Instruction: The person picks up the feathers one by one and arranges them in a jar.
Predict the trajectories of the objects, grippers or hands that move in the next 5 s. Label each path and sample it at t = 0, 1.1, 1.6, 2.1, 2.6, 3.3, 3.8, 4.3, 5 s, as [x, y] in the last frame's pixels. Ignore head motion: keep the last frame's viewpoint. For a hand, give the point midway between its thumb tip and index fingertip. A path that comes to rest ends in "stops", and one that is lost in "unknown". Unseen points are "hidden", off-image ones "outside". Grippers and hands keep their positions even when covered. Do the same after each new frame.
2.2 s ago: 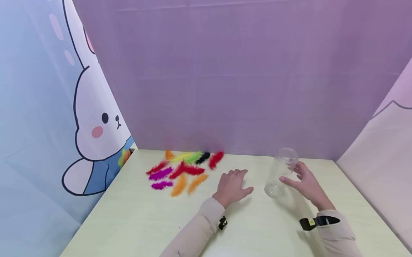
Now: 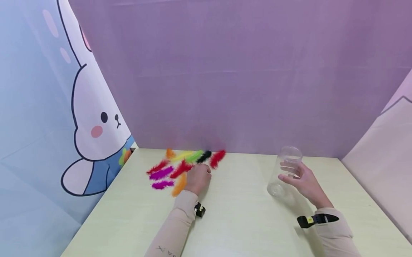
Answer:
orange feather: hidden hidden [210, 183] [220, 172] [227, 171] [242, 167] [251, 158] [264, 144] [273, 134]
left hand: [209, 174] [215, 171] [220, 162] [222, 159] [226, 158] [234, 154] [242, 144] [252, 132] [262, 127]

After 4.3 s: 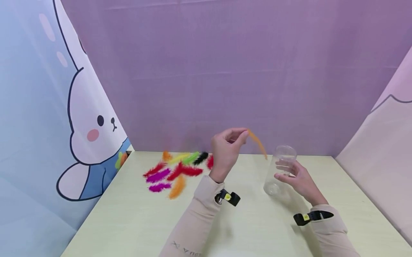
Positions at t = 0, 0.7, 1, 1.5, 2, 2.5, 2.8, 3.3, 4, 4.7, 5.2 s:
orange feather: [259, 142] [267, 133] [272, 134] [275, 138] [276, 145] [279, 151] [280, 156] [276, 178] stops
left hand: [248, 132] [257, 127] [263, 128] [266, 132] [270, 139] [273, 144] [275, 147] [275, 150] [248, 158] [220, 161] [211, 163]

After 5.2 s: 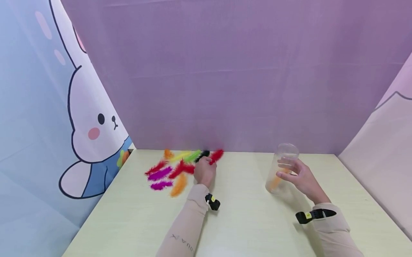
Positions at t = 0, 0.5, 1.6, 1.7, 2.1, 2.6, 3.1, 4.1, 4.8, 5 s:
red feather: [216, 156] [216, 156] [219, 157] [219, 157] [226, 158] [229, 156] [232, 153] [240, 150] [249, 146] [252, 145]
left hand: [212, 162] [211, 164] [209, 166] [211, 164] [217, 154] [222, 146] [225, 143] [234, 140] [241, 136] [243, 134]

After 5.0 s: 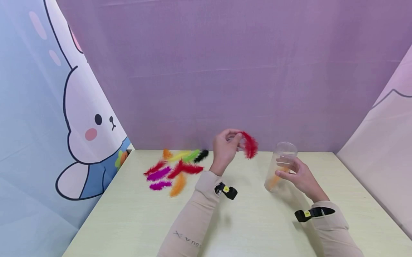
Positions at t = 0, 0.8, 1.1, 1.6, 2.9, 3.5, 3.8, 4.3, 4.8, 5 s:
red feather: [250, 143] [265, 138] [270, 134] [279, 130] [283, 143] [281, 150] [279, 154] [277, 180] stops
left hand: [241, 133] [255, 126] [260, 122] [268, 118] [273, 134] [275, 140] [275, 142] [270, 146] [252, 157] [238, 159]

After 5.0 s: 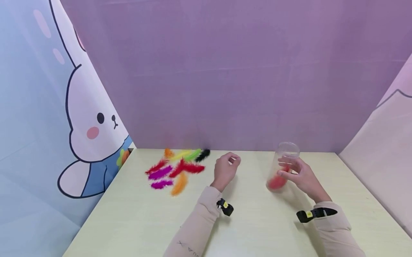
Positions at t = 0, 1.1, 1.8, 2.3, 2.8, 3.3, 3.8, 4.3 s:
red feather: [194, 168] [194, 168] hidden hidden hidden [218, 164] [226, 163] [232, 160]
left hand: [239, 159] [202, 167] [203, 167] [210, 162] [215, 157] [218, 154] [224, 154] [228, 151]

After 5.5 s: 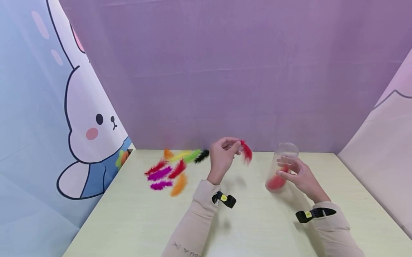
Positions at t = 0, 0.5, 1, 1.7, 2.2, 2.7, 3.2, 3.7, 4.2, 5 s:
red feather: [247, 151] [255, 147] [264, 142] [274, 135] [281, 134] [286, 134] [283, 143] [282, 149] [282, 157] [281, 160]
left hand: [239, 142] [246, 138] [254, 133] [261, 128] [269, 128] [273, 128] [274, 136] [276, 141] [278, 146] [278, 148]

